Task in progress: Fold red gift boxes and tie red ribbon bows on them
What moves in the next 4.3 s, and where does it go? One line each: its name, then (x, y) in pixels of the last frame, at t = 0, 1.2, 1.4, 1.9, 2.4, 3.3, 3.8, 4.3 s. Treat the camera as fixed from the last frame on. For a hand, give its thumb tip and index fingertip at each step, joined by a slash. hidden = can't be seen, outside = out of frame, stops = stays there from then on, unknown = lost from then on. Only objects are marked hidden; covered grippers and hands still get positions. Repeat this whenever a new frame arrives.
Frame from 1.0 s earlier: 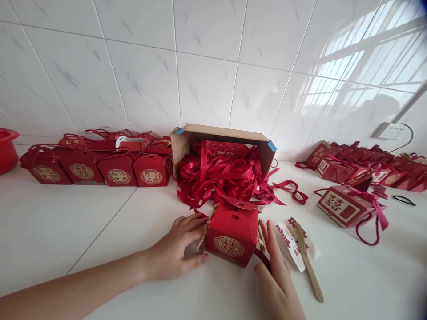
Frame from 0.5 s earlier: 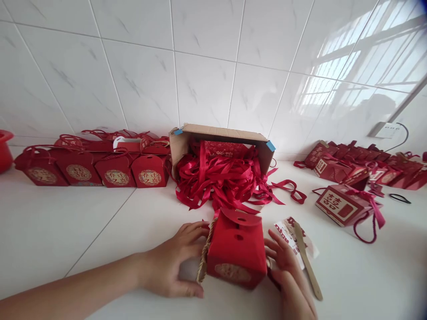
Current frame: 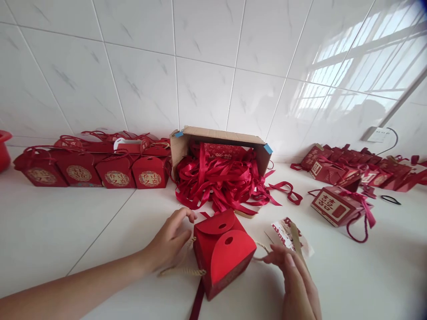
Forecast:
red gift box with gold emblem and rope handles: (223, 252) (246, 236) (245, 235) (234, 252) (235, 269) (229, 281) (233, 285) (233, 296)
dark red satin ribbon: (198, 300) (212, 253) (194, 223) (187, 217) (187, 217) (187, 217) hidden hidden
left hand: (193, 229)/(194, 228) (193, 252)/(200, 241) (185, 236)/(193, 231) (203, 290)/(200, 273) (186, 281)/(208, 233) outside/(217, 262) (202, 310)/(223, 252) (222, 256)/(230, 261)
right hand: (285, 252)/(272, 251) (288, 250)/(283, 242) (287, 250)/(283, 237) (289, 251)/(279, 243) (278, 256)/(268, 275) (253, 236)/(244, 230) unknown

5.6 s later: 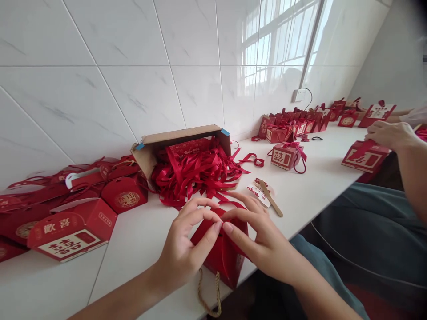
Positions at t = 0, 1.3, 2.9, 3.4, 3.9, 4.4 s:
red satin ribbon: (223, 222) (214, 217) (234, 231) (235, 231) (235, 229) (237, 226)
left hand: (216, 222)/(220, 228) (200, 211)/(206, 208) unknown
right hand: (226, 225)/(221, 223) (214, 214)/(216, 229) (262, 229)/(254, 206) (283, 212)/(278, 211) (282, 210)/(289, 227) (303, 197)/(302, 203)

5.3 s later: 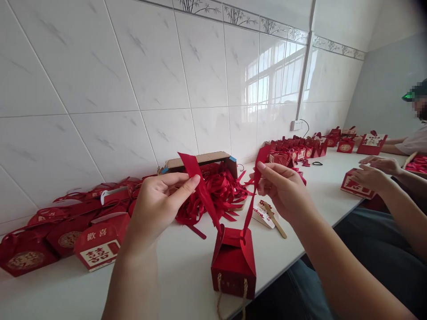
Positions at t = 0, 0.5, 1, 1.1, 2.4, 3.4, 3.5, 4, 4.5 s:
red gift box with gold emblem and rope handles: (234, 262) (234, 261) (235, 261) (235, 261) (237, 257) (240, 256) (240, 256) (236, 248) (244, 264)
red satin ribbon: (242, 235) (239, 231) (239, 235) (240, 235) (236, 241) (237, 243) (236, 242) (236, 226) (239, 230)
left hand: (201, 179)/(197, 189) (204, 176)/(202, 192) (237, 189)/(234, 206) (240, 191)/(237, 208) (152, 270)/(155, 272) (222, 242)/(207, 254) (216, 238)/(203, 252) (218, 220)/(227, 227) (233, 227)/(240, 220)
right hand: (258, 165)/(260, 175) (257, 162)/(267, 182) (236, 187)/(238, 195) (240, 192)/(241, 200) (294, 221)/(292, 228) (246, 235)/(265, 242) (252, 233)/(266, 238) (256, 221)/(256, 232) (240, 226)/(243, 232)

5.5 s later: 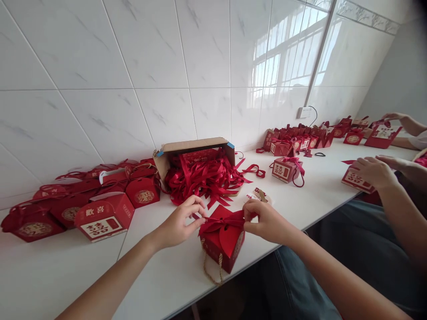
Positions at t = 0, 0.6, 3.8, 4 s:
red gift box with gold emblem and rope handles: (223, 238) (221, 240) (312, 159) (312, 159)
red satin ribbon: (223, 222) (220, 225) (320, 151) (320, 151)
left hand: (204, 218)/(204, 223) (206, 218)/(202, 219) (193, 201)/(190, 202) (190, 200)/(190, 205)
right hand: (246, 223)/(249, 226) (246, 240)/(246, 243) unknown

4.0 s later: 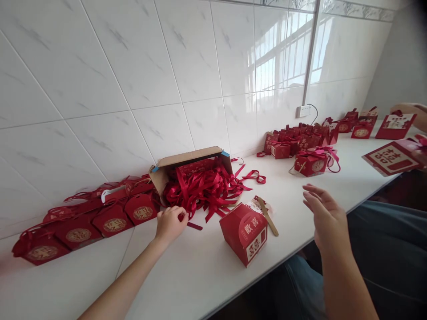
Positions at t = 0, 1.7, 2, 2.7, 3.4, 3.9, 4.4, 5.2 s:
red gift box with white double-happiness label: (244, 233) (244, 233) (244, 233) (244, 233) (247, 229) (249, 244) (249, 241) (246, 243)
red satin ribbon: (182, 215) (300, 244) (297, 253) (299, 257) (266, 246) (266, 262) (268, 261) (240, 214)
right hand: (306, 191)/(301, 185) (293, 213)/(279, 213) (291, 211)/(278, 212) (297, 208)/(295, 232) (256, 218)/(254, 236) (250, 226)/(256, 250) (255, 222)/(256, 221) (254, 219)/(253, 235)

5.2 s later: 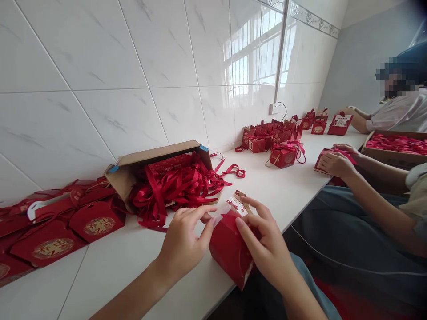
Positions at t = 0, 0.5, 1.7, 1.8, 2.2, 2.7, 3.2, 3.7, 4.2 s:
red satin ribbon: (223, 216) (224, 218) (231, 223) (232, 220) (238, 219) (239, 220) (239, 219) (241, 216) (236, 219)
left hand: (214, 218)/(218, 210) (219, 224)/(224, 214) (197, 259)/(206, 259) (200, 257)/(207, 246) (202, 223)/(194, 188) (198, 204)/(196, 209) (175, 195)/(179, 193) (201, 171)/(201, 182) (204, 166)/(216, 174)
right hand: (239, 220)/(239, 238) (233, 222)/(232, 233) (260, 253)/(250, 237) (262, 247)/(251, 225) (278, 212)/(276, 184) (279, 201)/(278, 200) (273, 198)/(270, 202) (263, 172)/(259, 179) (245, 161)/(241, 169)

